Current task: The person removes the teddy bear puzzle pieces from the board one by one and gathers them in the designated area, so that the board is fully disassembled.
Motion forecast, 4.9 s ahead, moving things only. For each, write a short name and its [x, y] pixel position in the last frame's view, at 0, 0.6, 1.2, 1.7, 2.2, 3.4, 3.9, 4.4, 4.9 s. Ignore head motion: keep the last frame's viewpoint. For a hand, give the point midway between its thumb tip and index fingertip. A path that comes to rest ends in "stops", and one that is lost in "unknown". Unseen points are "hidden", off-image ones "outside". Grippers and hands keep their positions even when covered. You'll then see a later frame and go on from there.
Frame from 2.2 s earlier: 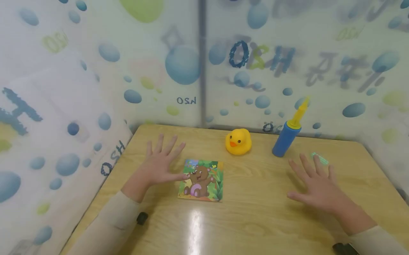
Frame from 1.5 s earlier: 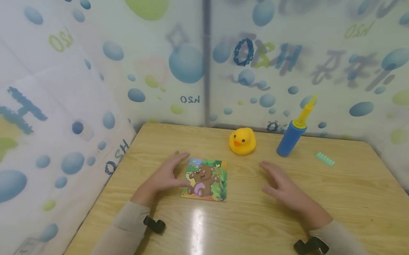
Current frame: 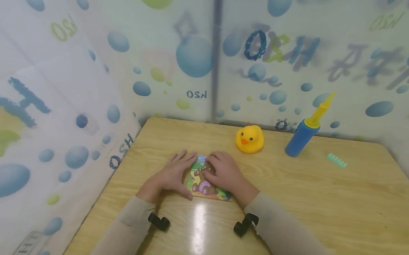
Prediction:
puzzle piece with blue sky and green leaves: [201, 162] [201, 162] [201, 162] [202, 161] [202, 162] [201, 162] [203, 162] [217, 167] [241, 168]
right hand: [200, 166] [199, 165] [200, 165] [198, 167] [198, 166] [201, 164] [205, 164] [218, 168] [242, 170]

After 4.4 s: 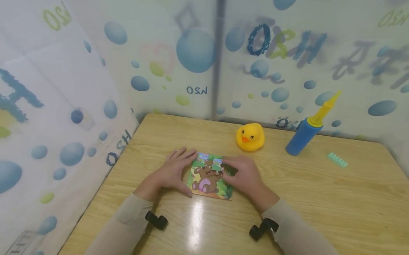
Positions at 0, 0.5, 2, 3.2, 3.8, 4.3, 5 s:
puzzle piece with blue sky and green leaves: [217, 165] [242, 167] [255, 168] stops
right hand: [218, 167] [243, 169] [257, 169] [216, 171] [210, 165] stops

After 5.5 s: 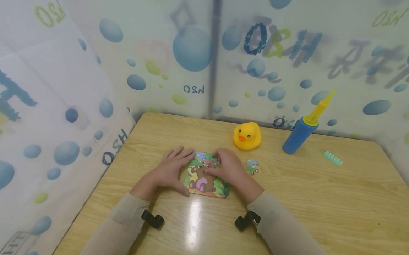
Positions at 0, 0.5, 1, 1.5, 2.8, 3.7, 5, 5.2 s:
puzzle piece with brown bear forehead: [210, 159] [210, 160] [209, 162] [210, 160] [211, 163] [234, 171] [274, 168] [274, 168]
right hand: [205, 164] [205, 163] [202, 166] [203, 162] [205, 166] [236, 170] [274, 171] [274, 171]

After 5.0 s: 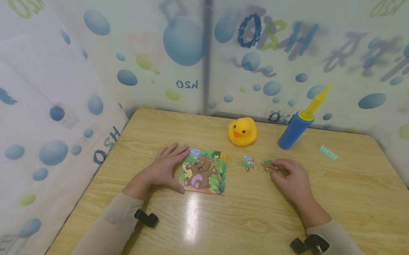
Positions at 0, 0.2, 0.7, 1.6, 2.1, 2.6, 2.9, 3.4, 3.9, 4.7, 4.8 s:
right hand: [269, 167] [269, 167] [269, 164] [224, 163] [215, 160] [213, 161] [213, 162] [213, 162] [213, 161] stops

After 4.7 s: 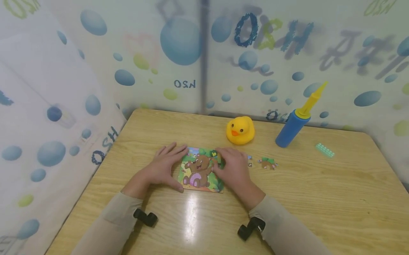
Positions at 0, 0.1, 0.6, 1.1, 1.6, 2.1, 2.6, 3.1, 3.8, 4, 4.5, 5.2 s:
green puzzle piece with yellow butterfly: [215, 157] [215, 157] [216, 158] [217, 158] [224, 161] [247, 167] [279, 170] [294, 169] stops
right hand: [211, 156] [211, 158] [212, 158] [214, 158] [225, 160] [248, 168] [280, 173] [295, 173] [294, 171] [294, 171] [288, 169] [237, 173]

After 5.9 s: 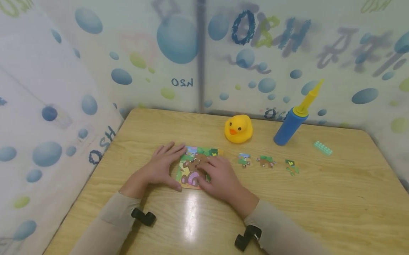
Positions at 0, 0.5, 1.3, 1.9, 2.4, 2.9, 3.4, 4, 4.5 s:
right hand: [193, 173] [189, 167] [185, 168] [186, 168] [185, 168] [187, 166] [189, 168] [191, 169] [196, 171]

